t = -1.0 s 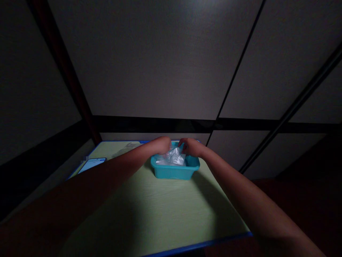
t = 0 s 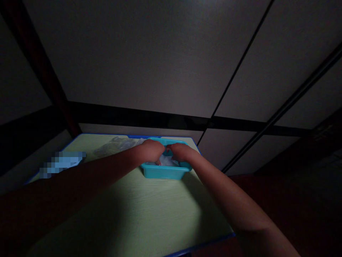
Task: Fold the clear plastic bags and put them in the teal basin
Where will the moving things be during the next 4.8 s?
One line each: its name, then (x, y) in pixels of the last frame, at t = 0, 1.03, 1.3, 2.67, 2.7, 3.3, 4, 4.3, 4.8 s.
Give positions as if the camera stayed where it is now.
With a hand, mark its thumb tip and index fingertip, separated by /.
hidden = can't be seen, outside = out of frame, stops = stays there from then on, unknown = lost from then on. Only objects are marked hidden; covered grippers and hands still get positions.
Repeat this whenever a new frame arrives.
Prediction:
folded clear plastic bag: (167, 161) (164, 161) (165, 161) (167, 160) (166, 160) (157, 162) (157, 162) (157, 162) hidden
teal plastic basin: (166, 165) (166, 165) (166, 165) (166, 165) (166, 165) (168, 163) (169, 160) (176, 158) (184, 150)
large clear plastic bag: (108, 148) (108, 148) (108, 148) (108, 148) (108, 148) (108, 148) (108, 148) (108, 148) (125, 170)
left hand: (160, 165)/(164, 156) (157, 168)/(159, 162) (156, 170)/(158, 164) (158, 165)/(164, 158) (158, 165)/(164, 157) (149, 142)/(154, 140) (128, 171)/(125, 161) (127, 174)/(124, 163) (122, 171)/(123, 162)
right hand: (175, 159)/(168, 152) (164, 166)/(162, 156) (169, 168)/(166, 161) (175, 165)/(163, 166) (174, 165)/(163, 166) (169, 154)/(158, 153) (157, 171)/(159, 165) (171, 162)/(171, 161) (179, 151)/(182, 144)

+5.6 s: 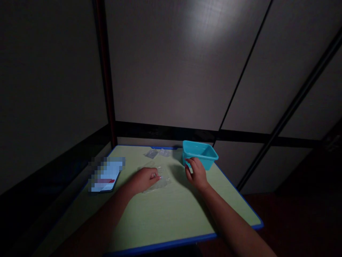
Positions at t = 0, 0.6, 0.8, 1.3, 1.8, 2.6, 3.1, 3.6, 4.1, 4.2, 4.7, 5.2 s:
large clear plastic bag: (155, 179) (154, 189) (154, 188) (153, 192) (153, 192) (156, 198) (160, 193) (162, 182) (165, 179) (165, 176) (171, 175) (169, 178)
small clear plastic bag: (152, 153) (150, 156) (152, 157) (157, 164) stops
small clear plastic bag: (165, 152) (167, 154) (167, 155) (171, 161) stops
left hand: (159, 177)/(156, 180) (159, 177)/(156, 173) (154, 170)/(150, 171) (153, 170)/(149, 169) (153, 178)/(149, 174) (152, 182)/(145, 179) (156, 170)/(153, 175) (152, 159)/(151, 164) (151, 158)/(150, 163) (151, 157)/(150, 163) (148, 155)/(158, 166) (158, 163)/(160, 165)
right hand: (186, 167)/(183, 161) (152, 157)/(153, 152) (154, 161)/(154, 156) (194, 147)/(191, 148) (198, 149)/(196, 152) (191, 150)/(186, 155) (173, 164)/(176, 171) (174, 162)/(168, 167) (170, 169)/(173, 174) (172, 166)/(175, 172) (183, 159)/(183, 165) (182, 160)/(180, 164)

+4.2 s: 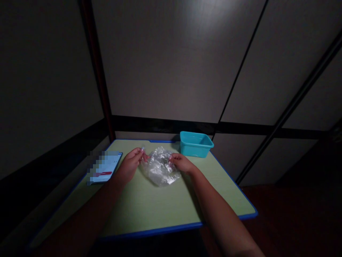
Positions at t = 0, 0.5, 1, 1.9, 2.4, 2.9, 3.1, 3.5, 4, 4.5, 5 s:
large clear plastic bag: (160, 168) (165, 167) (163, 170) (155, 186) (156, 190) (153, 194) (152, 194) (157, 193) (156, 191) (162, 191) (167, 187)
left hand: (146, 149)/(145, 156) (142, 147)/(153, 158) (153, 155)/(155, 157) (152, 155)/(151, 161) (157, 185)/(155, 176) (157, 176)/(154, 178) (155, 173)/(153, 174) (156, 172)/(151, 174) (151, 170)/(148, 174) (153, 172)/(145, 180) (154, 165)/(153, 165)
right hand: (168, 158)/(171, 164) (178, 151)/(179, 157) (176, 152)/(175, 155) (173, 163)/(178, 166) (179, 161)/(181, 160) (158, 162)/(154, 161) (157, 159)/(153, 158) (174, 146)/(161, 160) (170, 149)/(159, 160) (171, 154)/(166, 160) (175, 153)/(173, 158)

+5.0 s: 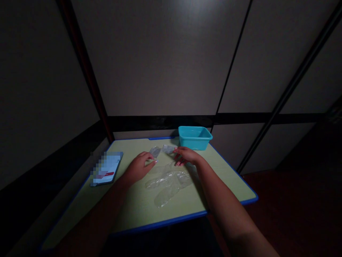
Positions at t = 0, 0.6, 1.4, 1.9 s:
left hand: (155, 162)/(154, 161) (170, 189)/(173, 172) (169, 191)/(173, 174) (169, 180)/(171, 165)
right hand: (174, 148)/(173, 153) (179, 142)/(173, 150) (179, 140)/(172, 144) (174, 145)/(169, 156)

